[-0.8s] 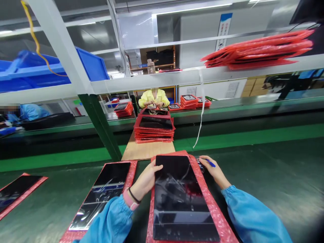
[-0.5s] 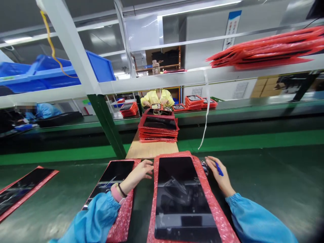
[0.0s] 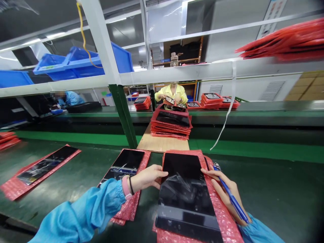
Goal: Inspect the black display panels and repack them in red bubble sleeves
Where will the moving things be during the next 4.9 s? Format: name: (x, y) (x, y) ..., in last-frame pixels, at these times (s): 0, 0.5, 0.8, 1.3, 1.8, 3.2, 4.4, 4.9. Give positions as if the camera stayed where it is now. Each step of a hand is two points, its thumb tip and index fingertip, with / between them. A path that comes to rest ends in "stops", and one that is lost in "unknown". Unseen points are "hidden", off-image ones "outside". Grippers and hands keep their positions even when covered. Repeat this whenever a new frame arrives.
black display panel: (185, 194) (154, 177) (117, 172) (118, 174) (122, 167) stops
red bubble sleeve: (195, 200) (161, 193) (121, 182) (124, 169) stops
black display panel: hidden (192, 190) (192, 190) (192, 190) (193, 187) (196, 149) (189, 145) (196, 131)
blue pen: (232, 198) (230, 194) (230, 193) (255, 199) (234, 203) (267, 180) (252, 177) (245, 159)
left hand: (171, 174)/(164, 174) (147, 158)/(147, 155) (114, 162)/(117, 158) (124, 160)/(122, 156) (171, 176)/(170, 169) (180, 136)/(176, 125) (180, 139)/(177, 129) (182, 147)/(191, 136)
right hand: (211, 179)/(207, 173) (212, 178)/(208, 172) (211, 177)/(208, 172) (245, 175)/(221, 174) (203, 191)/(218, 206) (225, 155)/(220, 149) (215, 152)/(225, 166) (240, 148)/(219, 136)

